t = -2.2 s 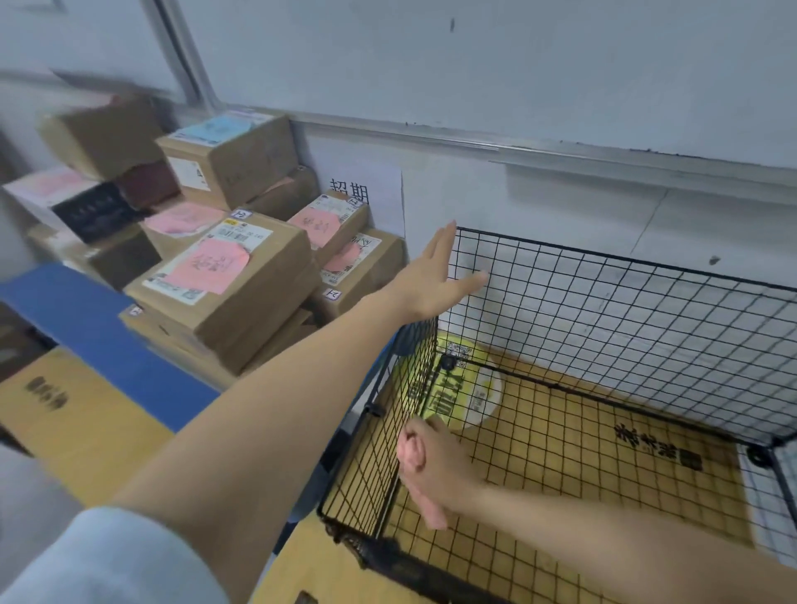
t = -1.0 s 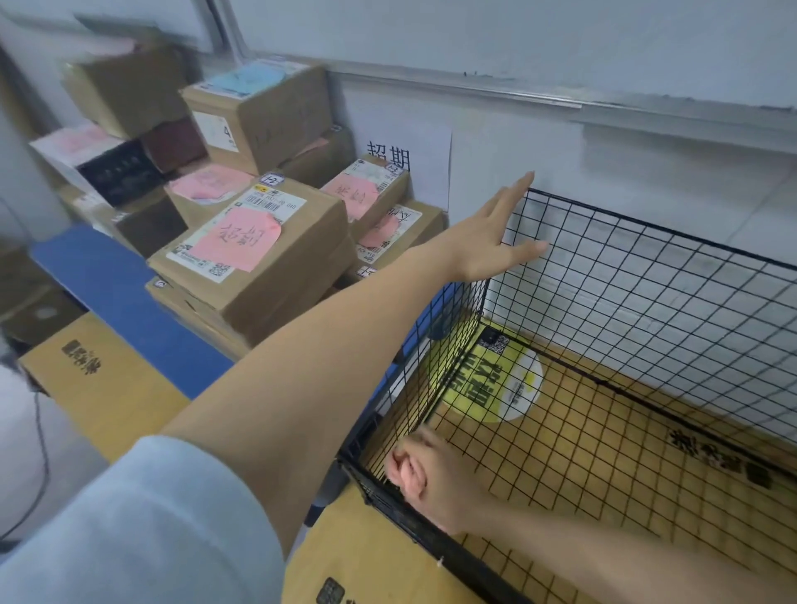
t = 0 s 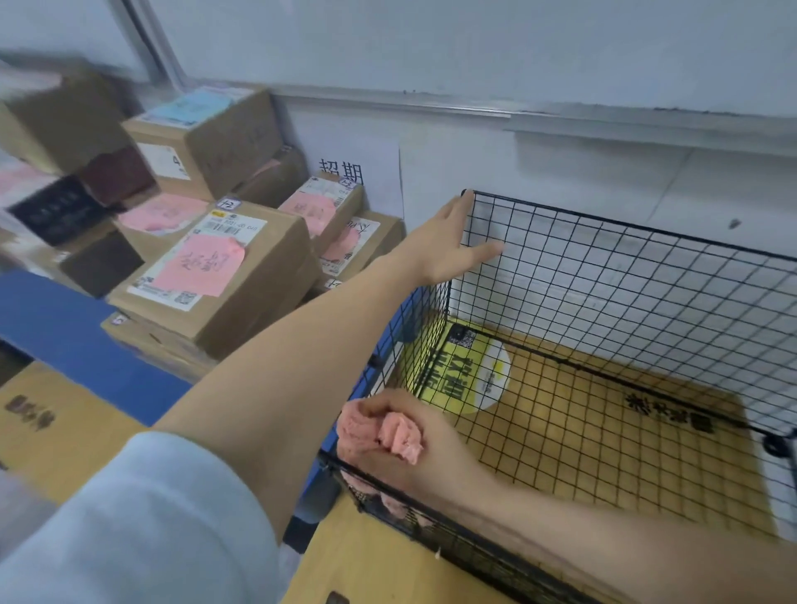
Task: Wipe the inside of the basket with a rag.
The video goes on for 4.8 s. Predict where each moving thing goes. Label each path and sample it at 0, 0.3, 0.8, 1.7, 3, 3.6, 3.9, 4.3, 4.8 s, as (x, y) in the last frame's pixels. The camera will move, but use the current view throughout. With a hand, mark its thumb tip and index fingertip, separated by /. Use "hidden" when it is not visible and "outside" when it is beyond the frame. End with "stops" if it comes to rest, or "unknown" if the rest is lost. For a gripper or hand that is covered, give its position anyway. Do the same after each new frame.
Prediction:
black wire basket: (585, 411) (593, 416) (660, 453) (636, 476) (684, 542) (679, 486) (615, 449) (588, 402) (570, 384)
pink rag: (376, 446) (377, 451) (421, 419) (437, 325) (481, 380) (469, 383) (453, 345) (470, 306) (466, 271)
left hand: (503, 242)/(469, 188) (513, 243)/(481, 190) (605, 264)/(587, 200) (584, 248)/(577, 244) (564, 269)/(542, 230) (537, 268)/(507, 232) (525, 245)/(505, 216) (525, 199)/(518, 196) (499, 182)/(495, 192)
right hand: (349, 458)/(354, 417) (359, 466)/(353, 429) (395, 428)/(406, 400) (405, 315)/(420, 298) (463, 357)/(468, 324) (465, 353)/(464, 323) (451, 327)/(455, 296) (466, 286)/(479, 255) (464, 271)/(459, 242)

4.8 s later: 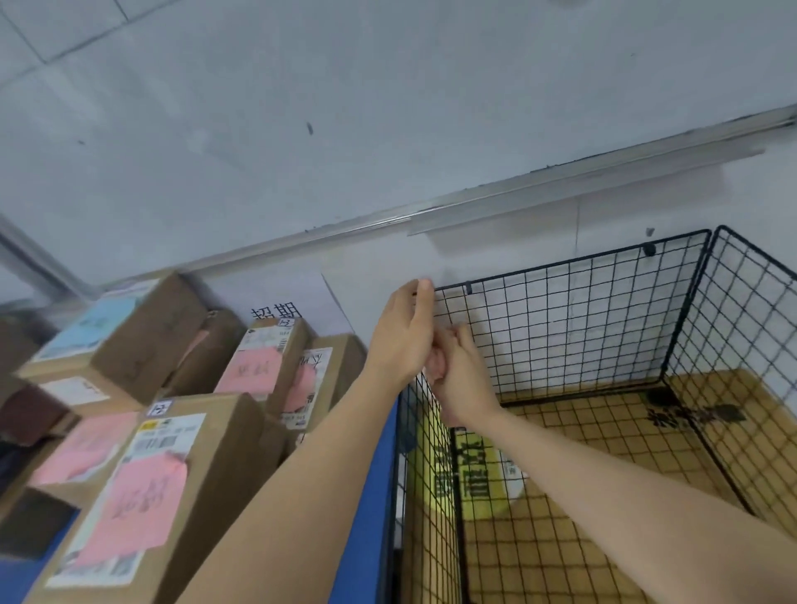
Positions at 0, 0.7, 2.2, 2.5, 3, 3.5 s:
black wire basket: (592, 455) (593, 466) outside outside outside outside
pink rag: (435, 366) (457, 425) (455, 546) outside outside outside
left hand: (426, 280)/(428, 284) (436, 285)/(427, 281) (443, 384)/(423, 358) (452, 458)/(406, 395) (454, 498)/(403, 430) (453, 495)/(395, 439)
right hand: (432, 366)/(415, 341) (445, 405)/(441, 384) (428, 514)/(427, 481) (431, 580)/(423, 539) outside outside

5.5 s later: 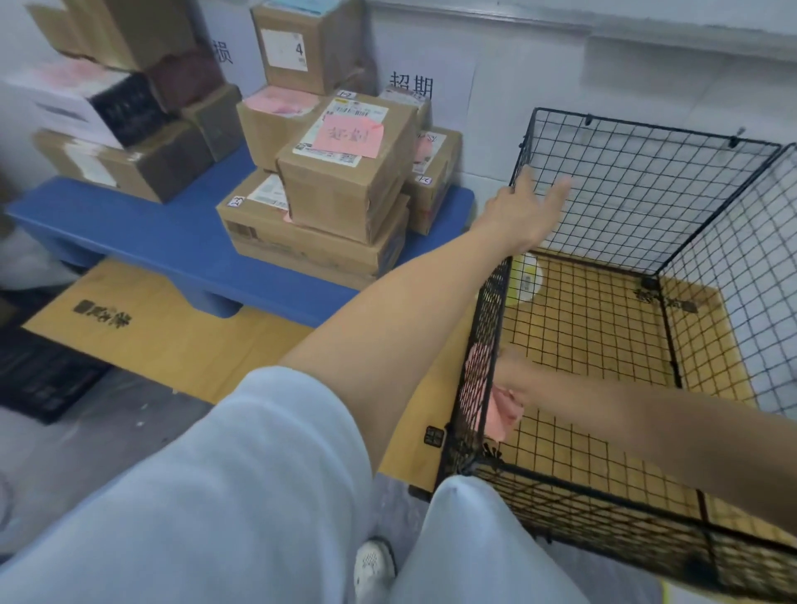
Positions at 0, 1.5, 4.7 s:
black wire basket: (610, 349) (613, 346) (637, 326)
pink rag: (491, 396) (472, 411) (451, 425)
left hand: (566, 184)/(523, 172) (561, 189)/(521, 174) (550, 256)/(517, 203)
right hand: (469, 372)/(473, 358) (462, 382)/(464, 366) (454, 438)/(469, 436)

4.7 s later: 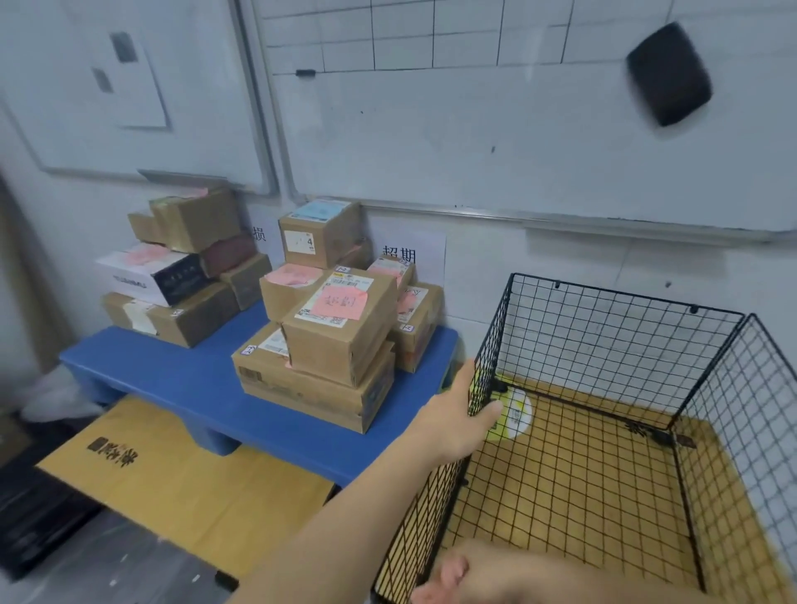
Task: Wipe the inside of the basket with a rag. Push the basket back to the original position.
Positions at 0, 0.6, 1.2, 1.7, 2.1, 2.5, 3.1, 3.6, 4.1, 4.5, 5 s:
black wire basket: (585, 467) (597, 467) (615, 452) (681, 506) (679, 472) (670, 463) (676, 486) (683, 490) (678, 488) (665, 477) (680, 524)
pink rag: (442, 582) (623, 402) (647, 393) (588, 298) (513, 286) (488, 413) stops
left hand: (499, 399)/(471, 353) (506, 387)/(477, 355) (552, 378)/(511, 309) (621, 442)/(563, 350) (605, 414)/(557, 344) (599, 411)/(555, 342) (573, 365)/(548, 315) (568, 358)/(548, 312) (589, 370)/(545, 311) (576, 363)/(528, 312) (553, 376)/(499, 324)
right hand: (427, 596)/(441, 593) (623, 389)/(610, 362) (657, 361)/(652, 337) (599, 264)/(622, 260) (522, 256)/(540, 235) (510, 268)/(533, 241) (739, 353)/(760, 303) outside outside outside outside

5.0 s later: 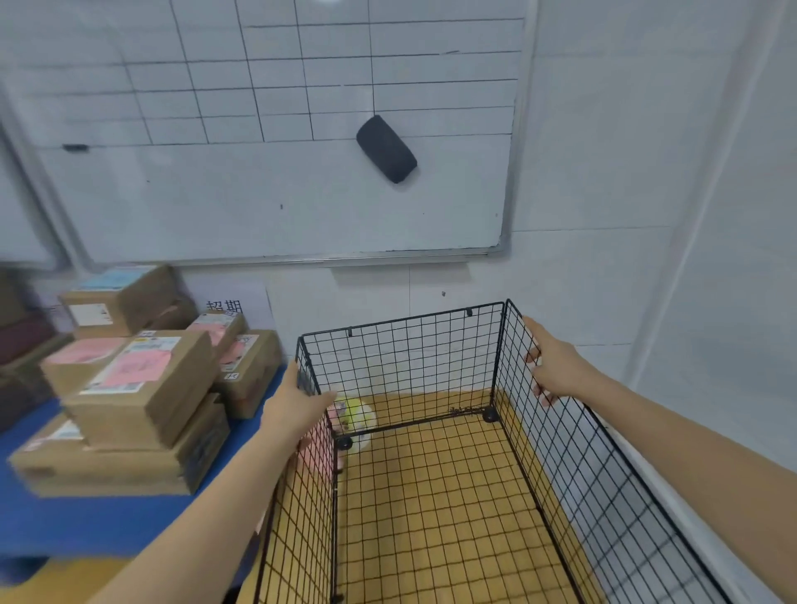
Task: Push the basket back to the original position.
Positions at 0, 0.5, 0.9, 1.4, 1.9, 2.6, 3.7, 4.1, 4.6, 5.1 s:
black wire basket: (436, 473) (423, 577) outside outside hidden hidden hidden hidden hidden hidden
left hand: (333, 387)/(289, 355) (236, 475)/(165, 430) (187, 598)/(63, 570) outside unknown
right hand: (543, 370)/(522, 313) (528, 416)/(495, 337) (524, 410)/(477, 338) (476, 529)/(411, 416) outside unknown

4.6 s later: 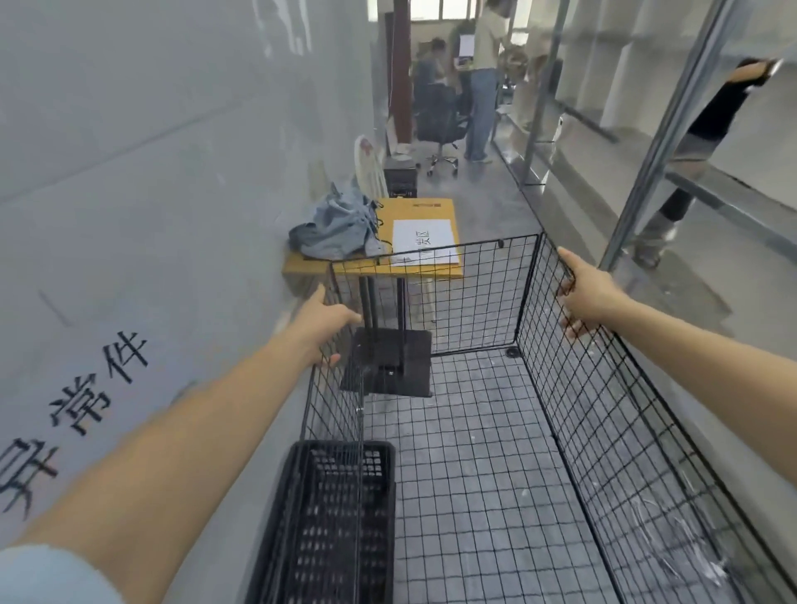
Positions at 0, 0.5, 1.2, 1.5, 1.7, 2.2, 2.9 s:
black wire basket: (467, 430) (379, 423) (365, 431) (350, 453) (344, 467) (330, 475) (328, 475)
left hand: (360, 318)/(320, 284) (310, 334)/(289, 301) (298, 375)/(277, 342) (294, 394)/(275, 364) (290, 408)/(272, 379) (282, 420)/(265, 393) (286, 413)/(268, 393)
right hand: (571, 302)/(561, 246) (494, 354)/(494, 305) (453, 371)/(448, 326) (436, 397)/(431, 355) (427, 416)/(425, 375) (409, 435)/(407, 394) (402, 438)/(404, 396)

